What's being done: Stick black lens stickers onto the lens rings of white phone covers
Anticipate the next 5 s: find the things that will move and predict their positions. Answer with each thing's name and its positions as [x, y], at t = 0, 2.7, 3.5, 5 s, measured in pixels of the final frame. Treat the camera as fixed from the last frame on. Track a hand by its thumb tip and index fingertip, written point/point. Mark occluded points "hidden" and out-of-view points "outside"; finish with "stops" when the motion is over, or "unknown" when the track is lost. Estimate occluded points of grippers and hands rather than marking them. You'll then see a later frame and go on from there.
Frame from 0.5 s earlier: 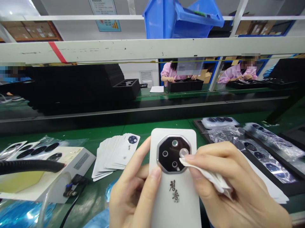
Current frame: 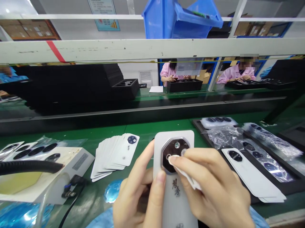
black lens sticker: hidden [156, 140] [157, 140] [158, 156]
white wiping cloth: [187, 174] [186, 183] [173, 142] [184, 174]
right hand: [184, 168]/[172, 159] [180, 155]/[175, 166] [168, 141]/[167, 140] [182, 173]/[177, 174]

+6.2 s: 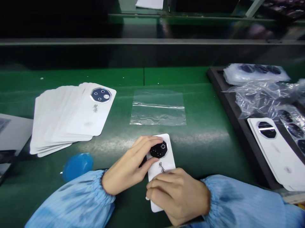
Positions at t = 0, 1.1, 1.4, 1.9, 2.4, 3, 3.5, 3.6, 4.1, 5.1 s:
white wiping cloth: [148, 198] hidden hidden hidden hidden hidden hidden hidden hidden [171, 162]
left hand: [156, 156]/[165, 142] [158, 158]/[165, 139] [159, 157]/[165, 139] [160, 155]/[162, 137] [161, 157]/[162, 136] [160, 157]/[162, 134] [159, 156]/[162, 133] [159, 156]/[163, 133] [160, 155]/[166, 135] [160, 156]/[168, 134]
right hand: [156, 197]/[149, 197] [158, 196]/[151, 198] [157, 194]/[150, 196] [156, 196]/[150, 195] [157, 197]/[151, 197] [156, 197]/[152, 197] [156, 195]/[151, 196] [156, 195]/[151, 196] [156, 195]/[152, 197] [175, 165]/[167, 166]

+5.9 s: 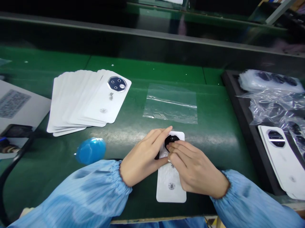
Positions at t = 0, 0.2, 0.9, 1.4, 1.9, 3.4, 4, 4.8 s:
white phone cover: [172, 166] [172, 166] [173, 165] [174, 165] [177, 169] [177, 169] [177, 171] [177, 172]
black lens sticker: [172, 143] [172, 143] [170, 144] [170, 141] [171, 144] [172, 144] [173, 146] [173, 150]
white wiping cloth: [170, 161] [169, 159] [190, 161] [183, 156] [184, 156] [203, 189] [205, 193] hidden
left hand: [167, 154]/[174, 128] [169, 154]/[173, 129] [170, 156]/[171, 128] [165, 142]/[165, 126] [166, 148]/[167, 128] [163, 138]/[166, 129] [162, 140]/[166, 130] [161, 144]/[167, 135]
right hand: [178, 164]/[169, 159] [177, 161]/[168, 160] [185, 158]/[180, 160] [176, 149]/[173, 145] [170, 147]/[168, 138] [179, 153]/[175, 139] [181, 155]/[177, 140] [184, 157]/[178, 141]

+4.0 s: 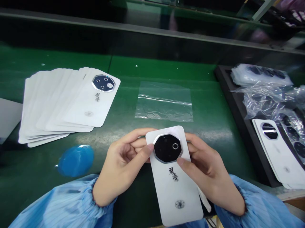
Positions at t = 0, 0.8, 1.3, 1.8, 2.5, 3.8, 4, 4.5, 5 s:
white phone cover: [174, 175] [173, 175] [177, 174] [177, 169] [179, 172] [182, 177] [182, 176] [181, 175] [184, 180]
black lens sticker: [168, 148] [168, 153] [170, 151] [169, 150] [172, 152] [173, 152] [172, 152] [172, 154] [172, 154]
left hand: [155, 143]/[160, 131] [155, 147]/[160, 137] [160, 153]/[162, 135] [162, 159]/[166, 135] [165, 164]/[168, 135] [164, 161]/[166, 132] [165, 163]/[166, 132] [163, 167]/[166, 135] [166, 164]/[167, 133]
right hand: [177, 157]/[172, 141] [180, 160]/[173, 143] [177, 154]/[181, 125] [169, 160]/[173, 125] [171, 162]/[170, 132] [173, 157]/[168, 134] [171, 160]/[170, 132] [171, 158]/[169, 130] [169, 159]/[167, 138]

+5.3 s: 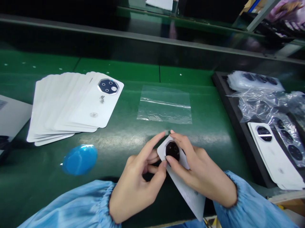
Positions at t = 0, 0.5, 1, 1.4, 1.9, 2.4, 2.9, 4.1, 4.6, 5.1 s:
white phone cover: [183, 175] [182, 174] [182, 172] [182, 172] [183, 173] [184, 176] [185, 176] [185, 176] [184, 171] [184, 168]
left hand: [167, 163]/[168, 133] [167, 167]/[168, 137] [167, 163]/[168, 135] [166, 168]/[169, 137] [167, 167]/[170, 138] [168, 166]/[170, 138] [168, 166]/[170, 139] [168, 162]/[169, 137] [166, 163]/[167, 136] [166, 162]/[169, 139]
right hand: [170, 157]/[169, 135] [170, 159]/[168, 135] [170, 157]/[170, 134] [172, 160]/[170, 132] [172, 159]/[168, 138] [172, 159]/[168, 141] [172, 161]/[169, 134] [176, 164]/[170, 136] [175, 162]/[170, 137] [173, 162]/[171, 139]

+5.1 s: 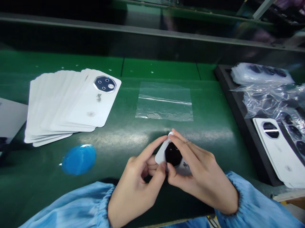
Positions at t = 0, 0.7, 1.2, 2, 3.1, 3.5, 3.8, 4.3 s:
left hand: [166, 162]/[169, 137] [167, 163]/[168, 136] [169, 162]/[168, 139] [171, 161]/[168, 139] [171, 163]/[166, 140] [173, 162]/[167, 139] [173, 160]/[169, 138] [171, 163]/[171, 136]
right hand: [174, 162]/[171, 138] [170, 162]/[165, 137] [172, 161]/[167, 138] [176, 162]/[168, 135] [173, 163]/[165, 140] stops

